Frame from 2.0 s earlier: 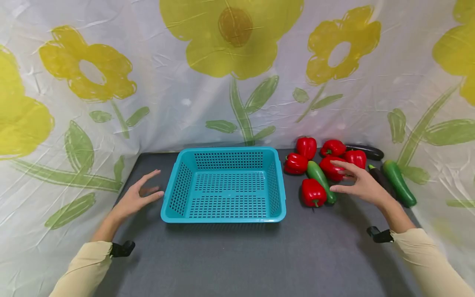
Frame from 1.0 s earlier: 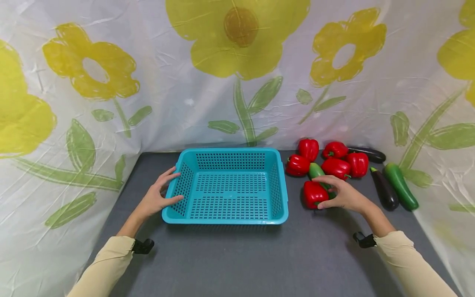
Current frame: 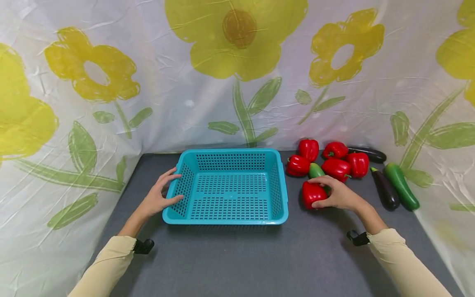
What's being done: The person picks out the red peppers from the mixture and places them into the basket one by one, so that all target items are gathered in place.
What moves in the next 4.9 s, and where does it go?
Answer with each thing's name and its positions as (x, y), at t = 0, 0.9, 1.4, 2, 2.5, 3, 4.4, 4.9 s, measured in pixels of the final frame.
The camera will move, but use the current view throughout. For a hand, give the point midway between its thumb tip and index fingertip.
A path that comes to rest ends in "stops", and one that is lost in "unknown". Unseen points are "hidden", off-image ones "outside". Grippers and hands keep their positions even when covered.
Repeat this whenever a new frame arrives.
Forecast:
red bell pepper: (314, 195) (310, 184) (301, 177) (291, 170) (283, 167) (276, 164) (235, 158) (231, 159)
right hand: (303, 192) (302, 179) (293, 175) (285, 167) (276, 167) (270, 163) (234, 152) (229, 151)

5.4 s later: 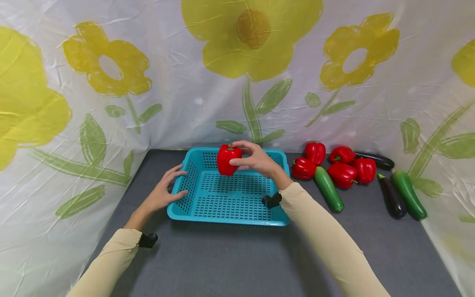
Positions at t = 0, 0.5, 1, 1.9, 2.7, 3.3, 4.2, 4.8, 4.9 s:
red bell pepper: (229, 160) (224, 165) (218, 172) (215, 179) stops
right hand: (227, 153) (221, 159) (215, 164) (213, 170) (213, 170) (219, 166) (246, 161) (274, 164) (281, 164)

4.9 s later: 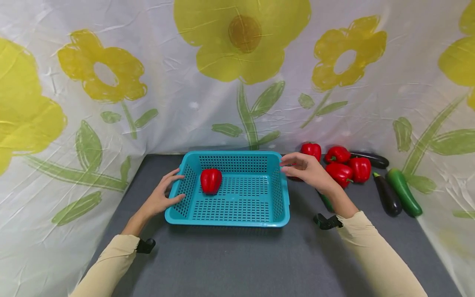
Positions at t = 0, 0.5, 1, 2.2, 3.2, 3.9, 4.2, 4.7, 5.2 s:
red bell pepper: (300, 169) (300, 169) (300, 169) (299, 169) (298, 169) (299, 163) (299, 160) (299, 159) (292, 157)
right hand: (277, 165) (300, 164) (301, 164) (292, 165) (291, 164) (295, 158) (296, 155) (298, 152) (291, 150)

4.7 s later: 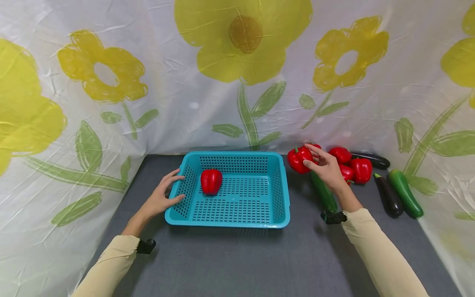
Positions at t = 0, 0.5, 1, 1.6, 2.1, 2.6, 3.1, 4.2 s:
red bell pepper: (300, 160) (292, 157) (278, 156) (265, 157) (254, 155) (242, 160) (234, 166) (233, 179)
right hand: (298, 153) (292, 151) (279, 149) (265, 152) (254, 149) (242, 155) (234, 160) (230, 171)

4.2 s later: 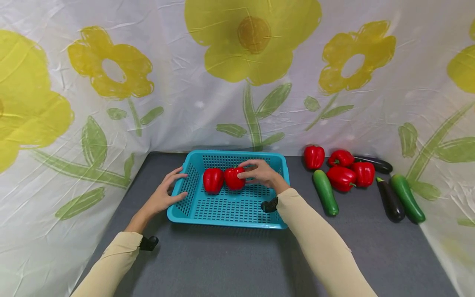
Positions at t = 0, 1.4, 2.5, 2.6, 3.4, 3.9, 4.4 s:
right hand: (233, 171) (233, 172) (235, 172) (236, 171) (244, 167) (257, 161) (281, 164)

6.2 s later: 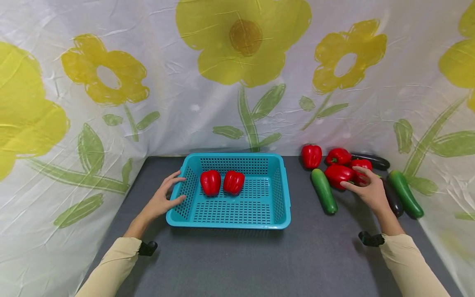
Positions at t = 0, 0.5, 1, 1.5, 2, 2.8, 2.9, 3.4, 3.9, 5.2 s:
red bell pepper: (339, 177) (339, 176) (339, 176) (339, 176) (341, 174) (340, 170) (338, 169) (329, 169) (321, 169) (291, 168)
right hand: (340, 174) (336, 172) (336, 173) (338, 173) (339, 171) (338, 164) (336, 164) (329, 165) (322, 165) (289, 164)

